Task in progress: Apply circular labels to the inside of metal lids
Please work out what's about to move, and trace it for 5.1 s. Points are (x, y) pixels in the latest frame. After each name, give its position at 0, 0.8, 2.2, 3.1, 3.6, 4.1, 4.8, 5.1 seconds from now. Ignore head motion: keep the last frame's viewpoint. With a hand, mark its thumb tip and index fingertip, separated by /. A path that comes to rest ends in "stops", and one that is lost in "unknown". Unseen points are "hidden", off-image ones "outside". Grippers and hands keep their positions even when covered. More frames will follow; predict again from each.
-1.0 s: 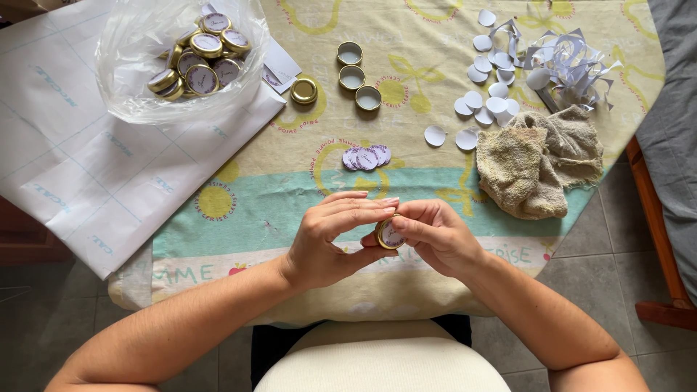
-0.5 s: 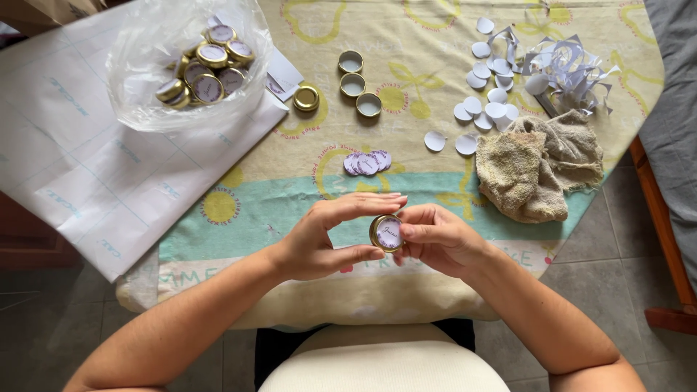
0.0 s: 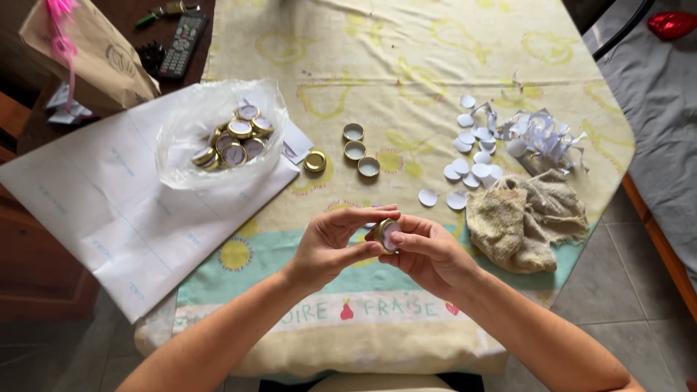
gold metal lid with round label: (389, 236) (380, 236) (380, 237) (373, 240) (370, 241) (371, 236) (385, 251) (455, 232)
beige cloth rag: (523, 218) (523, 218) (523, 218) (523, 218) (523, 218) (523, 218) (523, 218) (539, 210)
left hand: (385, 249)/(388, 212) (383, 254)/(378, 220) (378, 251)/(375, 219) (368, 257)/(370, 222) (370, 258)/(371, 223) (371, 251)/(372, 220) (384, 269)/(387, 231) (451, 249)/(454, 220)
right hand: (393, 232)/(386, 234) (384, 237)/(383, 233) (391, 225)/(376, 232) (371, 262)/(377, 224) (370, 263)/(365, 235) (366, 255)/(363, 245) (439, 235)/(454, 206) (515, 225)/(516, 224)

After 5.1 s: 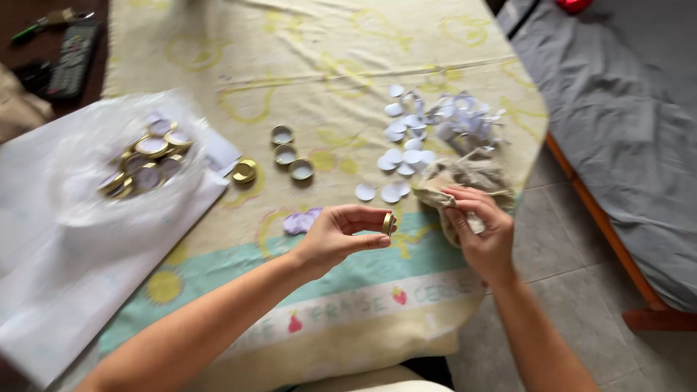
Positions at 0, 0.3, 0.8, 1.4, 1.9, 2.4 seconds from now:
gold metal lid with round label: (389, 224) (401, 220) (424, 212) (374, 233) (359, 236) (356, 231)
beige cloth rag: (465, 191) (474, 184) (477, 182) (457, 192) stops
left hand: (387, 242)/(388, 212) (432, 224)/(431, 204) (428, 230)/(430, 203) (366, 239)/(379, 212) (356, 242)/(372, 217) (354, 232)/(367, 217)
right hand: (444, 208)/(445, 207) (442, 221)/(425, 208) (446, 213)/(430, 198) (371, 258)/(373, 231) (354, 260)/(345, 227) (361, 244)/(348, 223)

